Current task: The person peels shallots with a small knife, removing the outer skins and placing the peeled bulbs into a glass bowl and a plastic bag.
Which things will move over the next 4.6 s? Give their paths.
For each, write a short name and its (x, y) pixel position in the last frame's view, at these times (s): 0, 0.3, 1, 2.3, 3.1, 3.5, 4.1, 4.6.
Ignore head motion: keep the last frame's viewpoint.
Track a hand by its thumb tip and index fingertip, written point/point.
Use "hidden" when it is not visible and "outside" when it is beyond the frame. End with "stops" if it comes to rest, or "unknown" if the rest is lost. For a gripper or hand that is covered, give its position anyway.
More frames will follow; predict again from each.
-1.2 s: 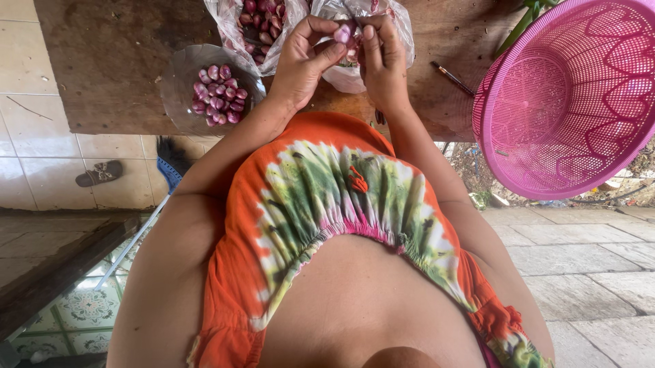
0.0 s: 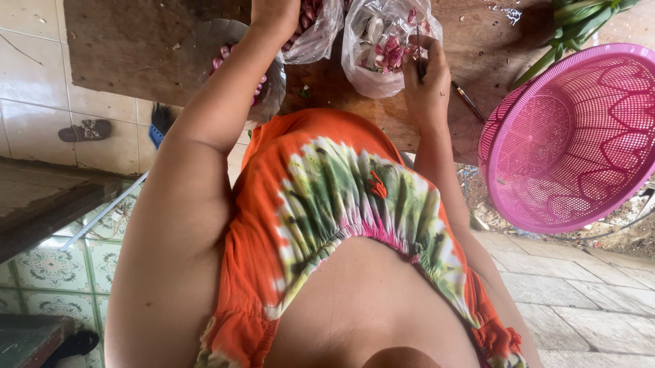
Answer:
small knife: (420, 56) (418, 53) (374, 46) (390, 47) (409, 34) (377, 47) (390, 41) (384, 45)
left hand: (289, 12)/(289, 7) (289, 4)/outside (365, 50)/(367, 26) (372, 52)/(373, 32) (375, 52)/(380, 33) (376, 56)/(380, 31) (373, 52)/(376, 29) (370, 51)/(370, 34)
right hand: (407, 55)/(411, 43) (407, 56)/(411, 42) (383, 56)/(383, 37) (405, 51)/(396, 39) (419, 42)/(402, 35) (385, 58)/(389, 49) (402, 54)/(401, 37) (390, 53)/(390, 45)

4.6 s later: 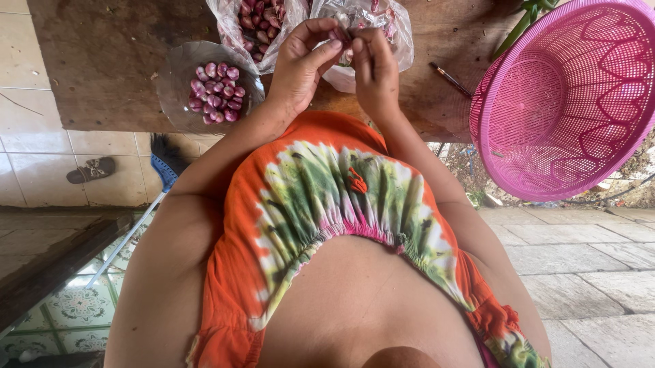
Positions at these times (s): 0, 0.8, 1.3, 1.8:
reddish-purple shallot: (337, 36) (333, 38) (343, 48) (332, 35)
left hand: (335, 45)/(331, 28) (335, 45)/(334, 27) (341, 60)/(341, 40) (333, 44)/(326, 31)
right hand: (355, 43)/(353, 35) (360, 48)/(355, 36) (364, 42)/(358, 40) (350, 56)/(352, 35)

